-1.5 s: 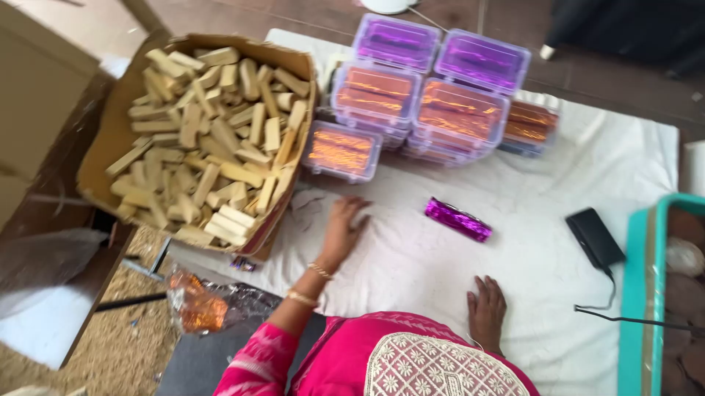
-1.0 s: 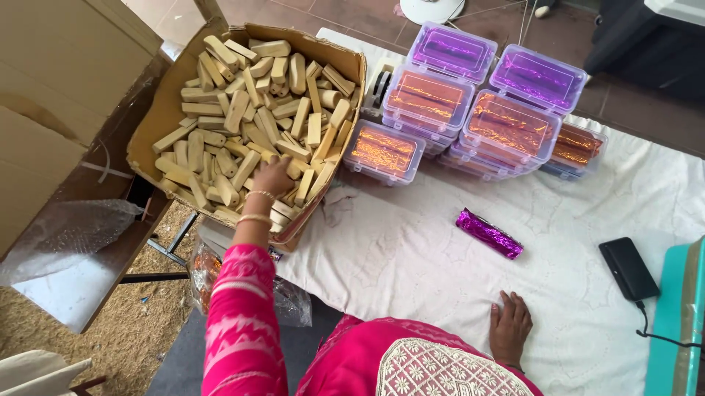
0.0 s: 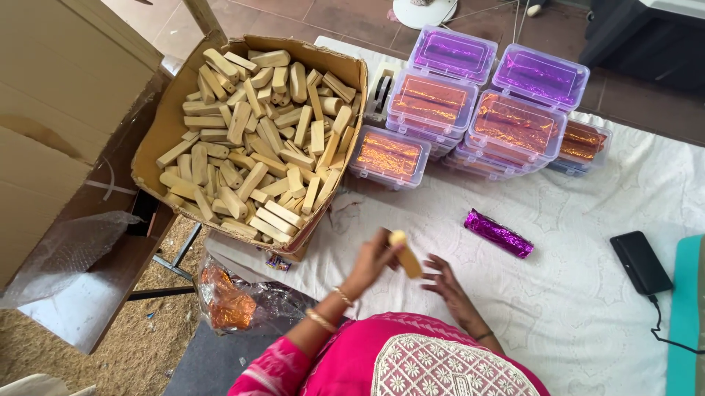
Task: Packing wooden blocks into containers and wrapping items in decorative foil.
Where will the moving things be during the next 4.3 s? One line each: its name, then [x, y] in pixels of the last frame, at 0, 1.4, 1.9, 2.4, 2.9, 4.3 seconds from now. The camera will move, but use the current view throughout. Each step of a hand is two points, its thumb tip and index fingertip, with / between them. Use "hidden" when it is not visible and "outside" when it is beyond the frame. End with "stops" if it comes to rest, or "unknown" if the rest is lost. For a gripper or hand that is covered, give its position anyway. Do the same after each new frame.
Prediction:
pale wooden block: [407, 255] [455, 257] stops
pale wooden block: hidden [417, 263] [415, 264] [415, 264] [418, 264] [489, 282]
small white wiping cloth: [346, 210] [346, 210] [399, 241] [460, 276] [465, 261] [514, 297]
left hand: [400, 245]/[396, 243] [400, 274]/[410, 262] [336, 216]/[341, 203] [434, 288]/[444, 268] [401, 274]/[401, 261] [473, 284]/[480, 272]
right hand: [439, 270]/[433, 255] [462, 290]/[461, 281] [472, 300]/[468, 295] [462, 276]/[459, 266] [451, 275]/[445, 257] [516, 284]/[496, 272]

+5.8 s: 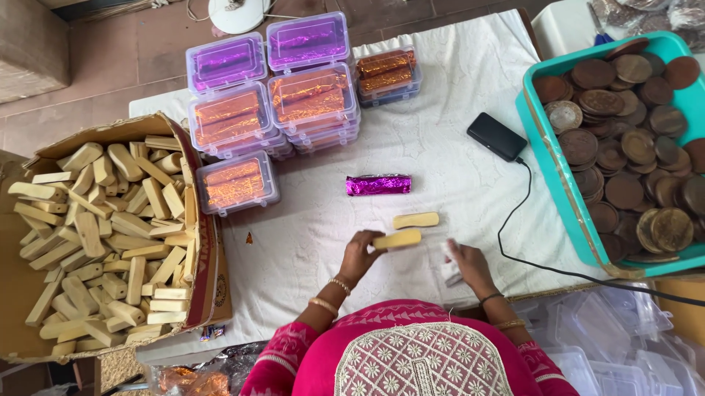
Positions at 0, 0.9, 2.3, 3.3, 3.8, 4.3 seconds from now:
pale wooden block: [398, 239] [373, 222] [382, 232] [377, 220] [385, 210] [362, 202]
pale wooden block: [416, 220] [427, 222] [384, 239] [381, 227] [387, 215] [364, 207]
small white wiping cloth: [451, 264] [453, 256] [403, 232] [408, 246] [393, 250] [274, 242]
left hand: [386, 250]/[383, 236] [357, 237]/[354, 218] [378, 254]/[369, 230] [374, 238]/[365, 221] [377, 237]/[368, 220] [284, 252]/[284, 248]
right hand: [444, 247]/[447, 260] [433, 231]/[436, 218] [405, 215]/[404, 212] [411, 240]/[409, 239] [396, 246]/[399, 240] [381, 276]/[374, 270]

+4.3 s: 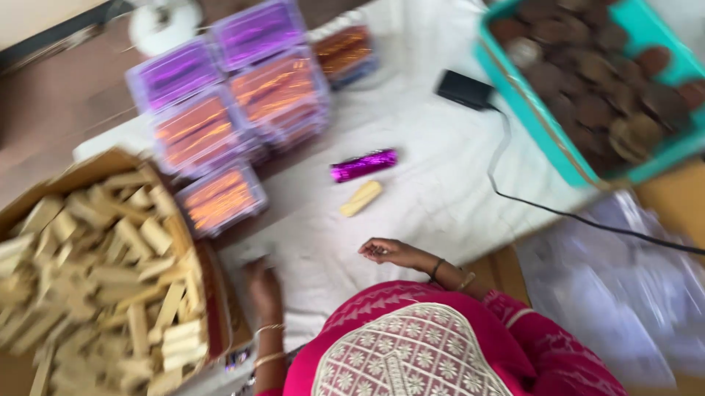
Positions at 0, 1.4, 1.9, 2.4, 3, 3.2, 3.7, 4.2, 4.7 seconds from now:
small white wiping cloth: [253, 256] [211, 267] stops
purple and silver foil sheet: hidden hidden hidden hidden hidden hidden outside [223, 357] [329, 278]
left hand: [267, 264]/[266, 260] [291, 277]/[293, 270] [142, 382]/[140, 381] outside [225, 371]/[219, 366] [226, 366]/[213, 365] outside [256, 358]/[263, 347] [367, 289]/[373, 287]
right hand: [369, 259]/[360, 255] [502, 273]/[505, 247] unknown

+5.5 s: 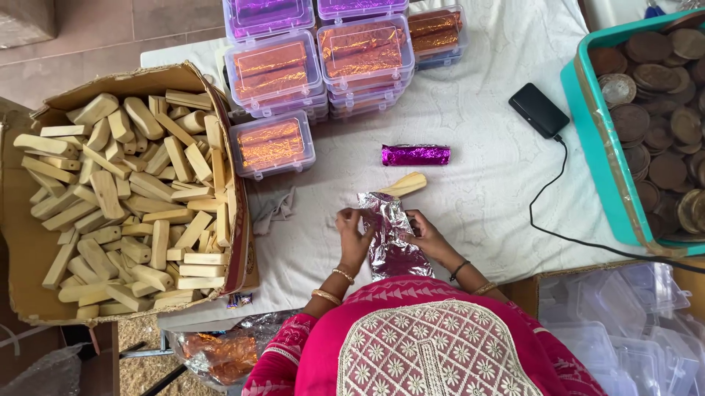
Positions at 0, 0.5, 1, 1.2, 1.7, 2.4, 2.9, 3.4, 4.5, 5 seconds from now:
pale wooden block: [404, 183] [404, 183] [416, 191] [435, 195] [450, 204] [408, 202] stops
pale wooden block: [407, 188] [407, 188] [417, 196] [436, 200] [450, 209] [409, 208] stops
purple and silver foil sheet: [391, 234] [391, 232] [384, 238] [394, 232] [407, 219] [408, 221] [408, 221] [407, 222] [407, 228] [410, 227]
left hand: [373, 224]/[366, 213] [363, 227]/[370, 213] [354, 235]/[360, 218] [365, 227]/[370, 208] [384, 217]/[386, 194] [400, 216]/[396, 199] [395, 217]/[399, 194] [382, 196]/[372, 177] [392, 202]/[392, 198] [380, 207]/[384, 205]
right hand: [399, 236]/[401, 215] [429, 213]/[429, 202] [418, 200]/[412, 182] [440, 207]/[439, 190] [459, 217]/[463, 198] [419, 214]/[415, 189] [420, 214]/[418, 193] [422, 215]/[418, 194] [422, 218]/[420, 182] [421, 215]/[425, 194]

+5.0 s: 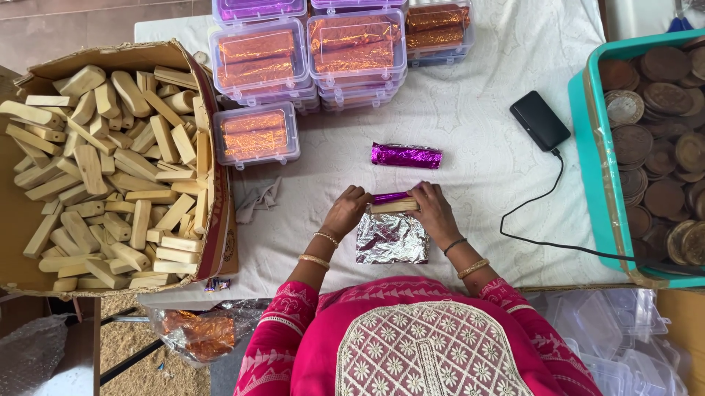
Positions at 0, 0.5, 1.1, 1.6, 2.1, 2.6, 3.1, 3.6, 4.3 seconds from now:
purple and silver foil sheet: [392, 225] [392, 225] [392, 226] [394, 224] [396, 220] [395, 212] [400, 201] [394, 194] [401, 194]
left hand: [365, 203]/[369, 200] [378, 213]/[379, 205] [380, 220]/[395, 207] [379, 213]/[393, 203] [377, 213]/[391, 205] [389, 221]/[389, 208] [390, 207]/[391, 194] [389, 207]/[386, 182] [380, 197]/[379, 173]
right hand: [406, 214]/[411, 193] [408, 212]/[411, 201] [407, 212]/[410, 199] [434, 211]/[437, 207] [406, 254]/[398, 240] [407, 233]/[401, 220] [404, 191]/[402, 185] [402, 178]/[405, 173] [413, 189]/[420, 175]

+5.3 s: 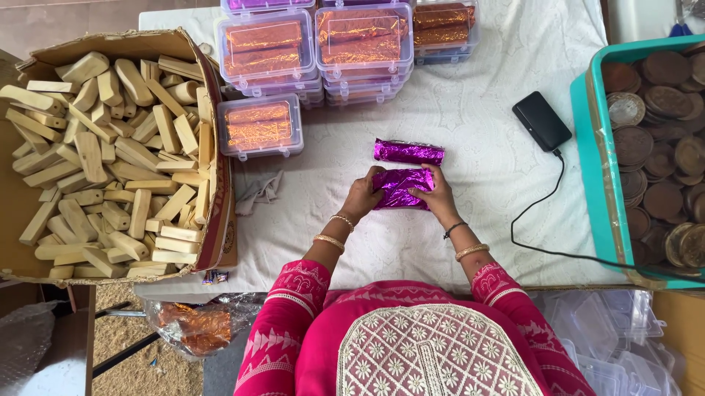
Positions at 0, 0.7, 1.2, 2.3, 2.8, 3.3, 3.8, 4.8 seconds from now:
purple and silver foil sheet: [402, 188] [394, 190] [397, 191] [397, 200] [394, 183] [394, 180] [398, 174] [398, 174]
left hand: [383, 191]/[383, 171] [360, 173]/[359, 165] [391, 213]/[392, 186] [388, 213]/[389, 190] [383, 195]/[374, 170] [380, 192]/[374, 170] [362, 203]/[352, 179] [365, 209]/[364, 189]
right hand: [408, 190]/[422, 164] [406, 192]/[414, 169] [411, 185]/[414, 172] [405, 216]/[407, 192] [403, 199]/[411, 175] [405, 193]/[416, 167] [438, 216]/[451, 199] [462, 349]/[467, 358]

